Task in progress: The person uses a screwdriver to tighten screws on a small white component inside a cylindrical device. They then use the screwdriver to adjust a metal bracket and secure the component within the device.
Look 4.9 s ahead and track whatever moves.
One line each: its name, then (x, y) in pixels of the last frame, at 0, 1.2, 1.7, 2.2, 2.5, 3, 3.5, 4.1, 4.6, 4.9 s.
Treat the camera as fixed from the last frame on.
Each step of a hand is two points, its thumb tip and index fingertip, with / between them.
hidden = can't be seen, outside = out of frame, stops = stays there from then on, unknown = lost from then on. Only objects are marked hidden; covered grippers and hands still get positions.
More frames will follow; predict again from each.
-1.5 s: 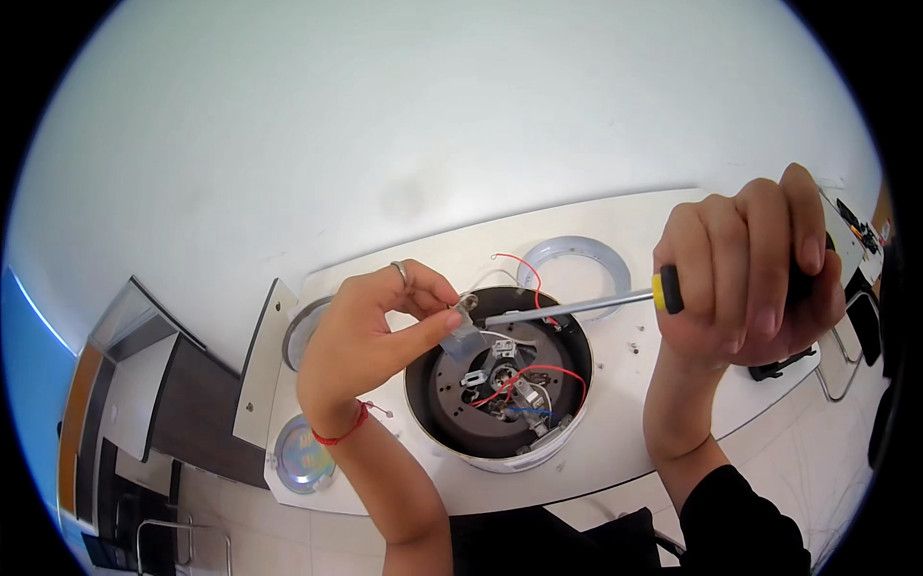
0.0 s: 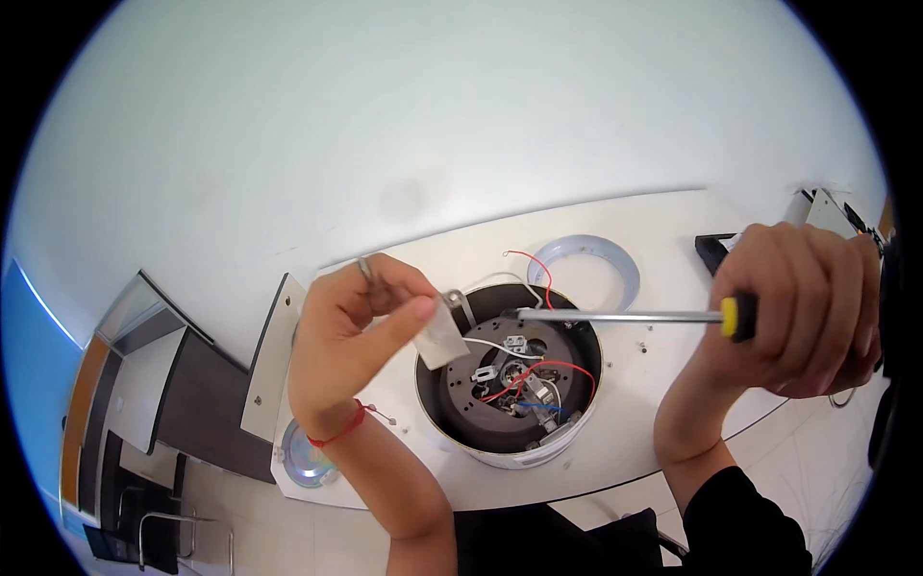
black and yellow screwdriver: (733, 317) (698, 280) (698, 276) (700, 277) (699, 277) (695, 280) (694, 280) (696, 278) (718, 226) (676, 235)
small white wired component with metal bracket: (440, 336) (461, 314) (477, 321) (491, 339) (485, 345) (495, 370) (497, 386) stops
left hand: (424, 301)/(424, 294) (469, 291)/(466, 282) (480, 299)/(489, 288) (493, 322)/(516, 316) (490, 327)/(508, 320) (500, 359)/(502, 347) (490, 365)/(489, 361) (489, 365)/(482, 363) stops
right hand: (879, 353)/(842, 354) (822, 293)/(800, 274) (822, 276)/(794, 266) (820, 298)/(793, 276) (812, 302)/(786, 276) (808, 317)/(780, 278) (802, 329)/(776, 280) (789, 319)/(763, 273) (694, 183)/(704, 211) (664, 193)/(674, 221)

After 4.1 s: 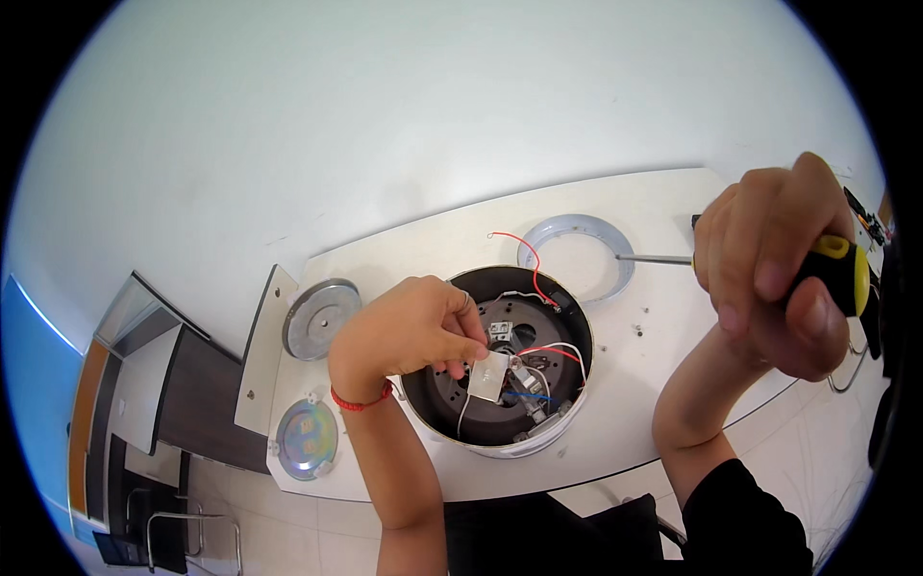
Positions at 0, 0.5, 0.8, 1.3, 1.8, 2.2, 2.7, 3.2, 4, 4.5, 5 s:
black and yellow screwdriver: (698, 262) (721, 204) (675, 213) (721, 265) (720, 350) (683, 412) (676, 404) (678, 402) (664, 211) (656, 250) (645, 251)
small metal screw: (637, 331) (637, 331) (637, 331) (637, 331) (637, 331) (637, 331) (637, 331) (638, 332) (524, 250) (549, 301) (540, 300)
right hand: (805, 315)/(774, 259) (694, 156)/(705, 187) (661, 167)/(672, 198) (755, 210)/(725, 226) (736, 364)/(735, 349) (683, 425)/(691, 417) (674, 416)/(682, 408) (678, 415)/(687, 406) (705, 191)/(681, 194) (686, 222)/(667, 231) (675, 223)/(656, 232)

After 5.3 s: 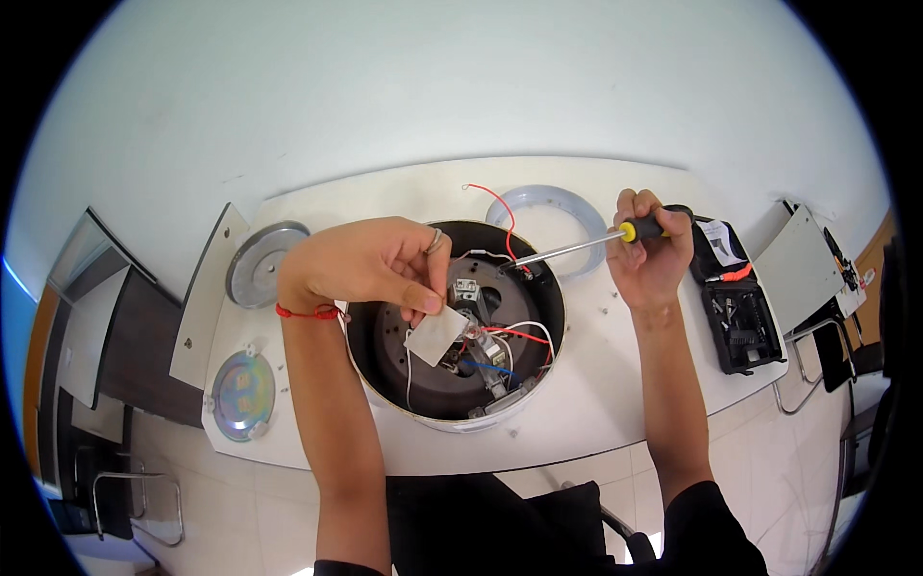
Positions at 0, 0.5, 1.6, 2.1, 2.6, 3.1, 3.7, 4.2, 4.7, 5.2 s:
black and yellow screwdriver: (629, 230) (625, 233) (626, 232) (623, 249) (614, 260) (622, 255) (621, 256) (622, 263) stops
small metal screw: (506, 266) (502, 268) (504, 266) (492, 309) (479, 324) stops
right hand: (665, 210)/(643, 216) (663, 209)/(640, 216) (663, 209)/(642, 214) (661, 219)/(639, 227) (656, 229)/(632, 236) (660, 216)/(640, 230) (662, 219)/(640, 229) (664, 235)/(646, 236) (665, 249)/(652, 231) (666, 261)/(654, 236)

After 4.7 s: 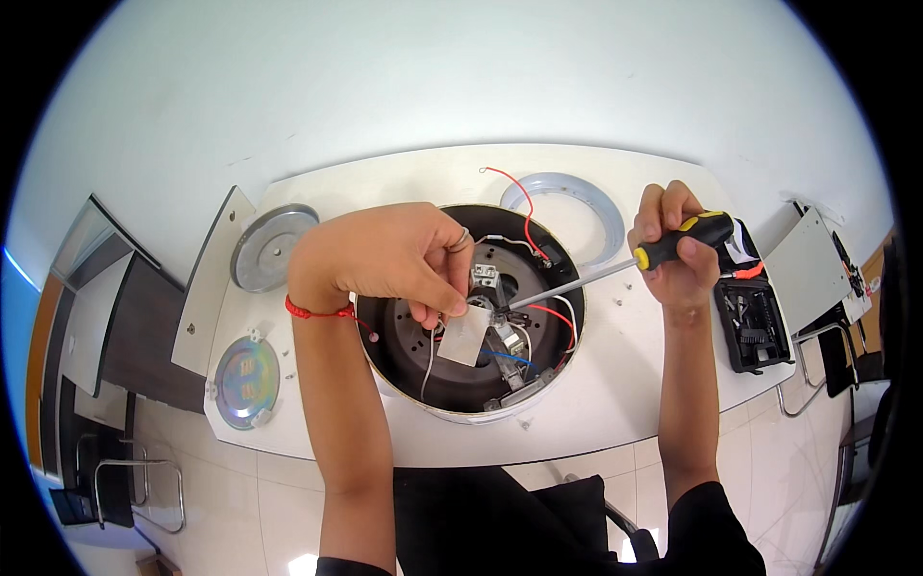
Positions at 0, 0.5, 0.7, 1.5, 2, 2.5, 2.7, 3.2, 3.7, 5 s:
small metal screw: (500, 311) (498, 314) (497, 314) (521, 310) (508, 309) stops
right hand: (686, 242)/(672, 223) (686, 255)/(673, 229) (685, 257)/(673, 230) (691, 254)/(677, 228) (695, 251)/(683, 224) (685, 256)/(674, 227) (686, 257)/(674, 228) (689, 255)/(679, 228) (691, 265)/(683, 233) (696, 271)/(685, 243)

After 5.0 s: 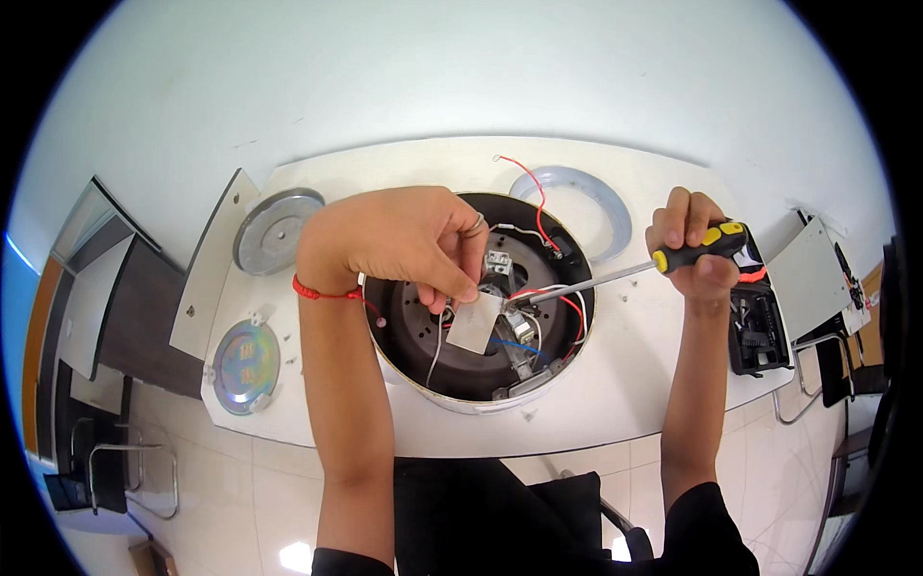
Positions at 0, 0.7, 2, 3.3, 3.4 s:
black and yellow screwdriver: (662, 261) (708, 218) (791, 347) (781, 344) (781, 344)
right hand: (705, 270)/(695, 242) (771, 221)/(755, 183) (680, 532)/(725, 484) (698, 544)/(750, 486) (700, 546)/(752, 488)

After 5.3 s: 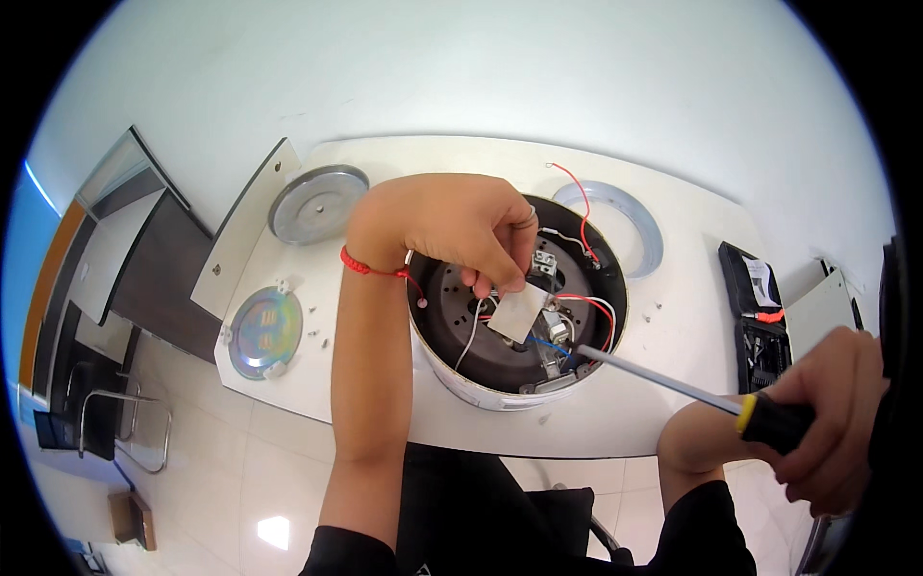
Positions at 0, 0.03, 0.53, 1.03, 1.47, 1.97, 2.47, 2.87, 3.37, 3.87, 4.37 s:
black and yellow screwdriver: (748, 415) (735, 411) (636, 399) (611, 391) (616, 389) (613, 393) (613, 394) (614, 394) (643, 396) (734, 276) (707, 254)
right hand: (834, 508)/(828, 486) (831, 500)/(825, 480) (727, 544)/(737, 519) (700, 541)/(716, 515) (708, 527)/(722, 501) (707, 542)/(722, 509) (704, 541)/(714, 513) (702, 540)/(716, 518) (745, 519)/(749, 503) unknown

